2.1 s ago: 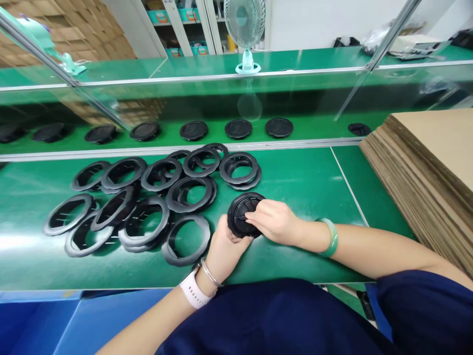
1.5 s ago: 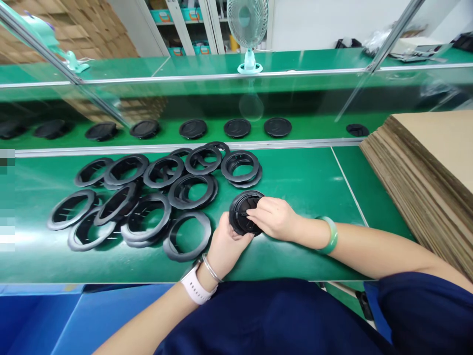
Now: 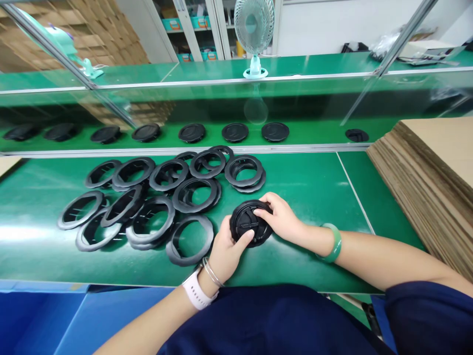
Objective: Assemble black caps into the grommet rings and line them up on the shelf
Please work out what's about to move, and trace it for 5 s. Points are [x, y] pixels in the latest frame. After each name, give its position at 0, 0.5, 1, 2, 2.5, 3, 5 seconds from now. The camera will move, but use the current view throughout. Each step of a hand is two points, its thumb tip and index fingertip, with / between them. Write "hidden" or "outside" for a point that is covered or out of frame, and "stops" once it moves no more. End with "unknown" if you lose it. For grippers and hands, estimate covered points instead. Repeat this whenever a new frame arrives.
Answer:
black grommet ring: [251, 223] [251, 225] [259, 208] [306, 128] [292, 131] stops
black round cap: [251, 222] [251, 224] [258, 208] [308, 126] [292, 129] stops
black grommet ring: [244, 171] [244, 171] [244, 171] [269, 239] [265, 233] [262, 226] [250, 219]
black round cap: [357, 135] [357, 135] [357, 135] [357, 135] [341, 129] [342, 123] [251, 216]
left hand: [251, 231]/[243, 219] [248, 226]/[244, 222] [246, 218]/[248, 213] [264, 263]/[263, 248] unknown
right hand: [256, 210]/[260, 208] [253, 230]/[253, 213] [261, 208]/[259, 192] [307, 133]/[308, 127] [337, 131]/[337, 128] [341, 127]/[338, 128] [256, 221]/[253, 223]

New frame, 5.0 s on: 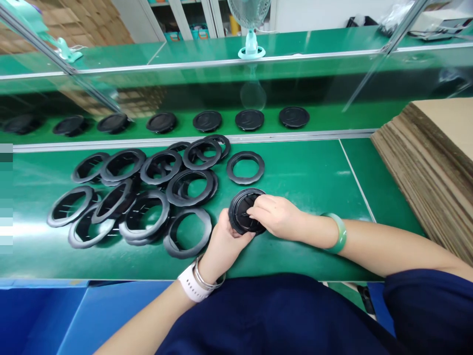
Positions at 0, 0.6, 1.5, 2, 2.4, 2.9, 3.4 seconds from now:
black grommet ring: [248, 212] [247, 212] [249, 215] [249, 220] [253, 209] [262, 182] [329, 113]
black round cap: [248, 210] [248, 212] [248, 215] [246, 220] [248, 211] [262, 181] [331, 108]
black grommet ring: [188, 232] [188, 232] [188, 232] [188, 232] [188, 232] [238, 243] [254, 224]
left hand: [255, 231]/[241, 214] [255, 231]/[241, 213] [251, 226]/[240, 208] [245, 222]/[241, 214] [245, 247]/[234, 220] [238, 274]/[248, 259] [253, 248]/[260, 239]
right hand: [254, 214]/[251, 216] [254, 214]/[244, 211] [252, 202]/[255, 200] [251, 221]/[250, 204] [255, 208]/[255, 191] [274, 164]/[267, 170] [323, 121]/[323, 115]

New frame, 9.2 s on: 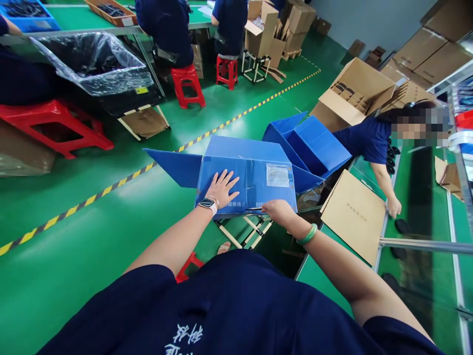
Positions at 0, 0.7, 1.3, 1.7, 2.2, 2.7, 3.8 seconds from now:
blue plastic box: [240, 179] [242, 180] [241, 179] [239, 177] [223, 158] [229, 166] [230, 172]
white utility knife: [256, 210] [261, 209] [283, 199] [287, 194] [242, 182] [230, 171] [225, 175]
left hand: [238, 192]/[239, 177] [238, 189]/[239, 175] [238, 216]/[240, 212] [239, 214]/[240, 214] [227, 160]/[221, 162] [221, 159]/[211, 160] [213, 161]/[205, 162]
right hand: [262, 209]/[263, 211] [268, 209]/[269, 211] [287, 201]/[286, 202] [290, 200]/[285, 201] [242, 187]/[241, 183] [230, 176]/[229, 173] [227, 179]/[225, 177]

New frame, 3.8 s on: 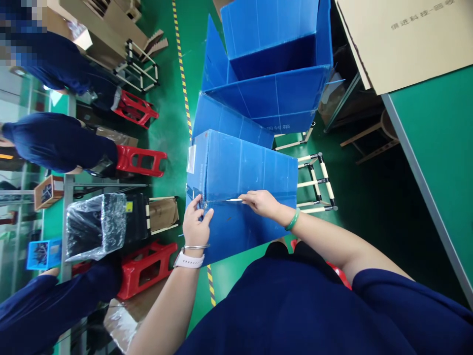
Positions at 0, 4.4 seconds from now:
blue plastic box: [236, 192] [184, 215]
left hand: [212, 209]/[208, 220] [97, 267]/[110, 265]
right hand: [244, 202]/[240, 199] [222, 207]/[224, 202]

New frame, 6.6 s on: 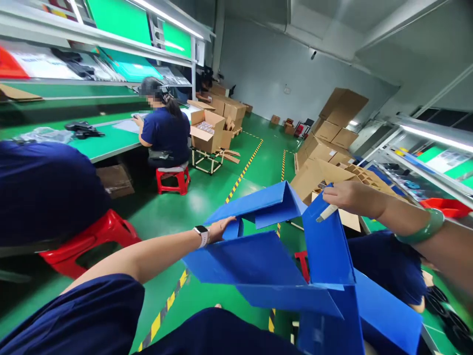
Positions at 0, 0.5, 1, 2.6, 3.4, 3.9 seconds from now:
blue plastic box: [273, 251] [265, 196] [251, 166] [266, 131] [265, 117] [269, 115]
white utility knife: [328, 211] [292, 163] [282, 153] [273, 118] [274, 108] [275, 107]
left hand: [231, 238]/[237, 220] [257, 202]/[257, 208] [253, 161]/[254, 164] [274, 118]/[274, 118] [266, 110]/[265, 110] [271, 109]/[270, 108]
right hand: [329, 195]/[333, 203] [293, 152]/[295, 157] [285, 144]/[287, 148] [271, 120]/[272, 116] [271, 111]/[274, 109] [274, 110]/[275, 110]

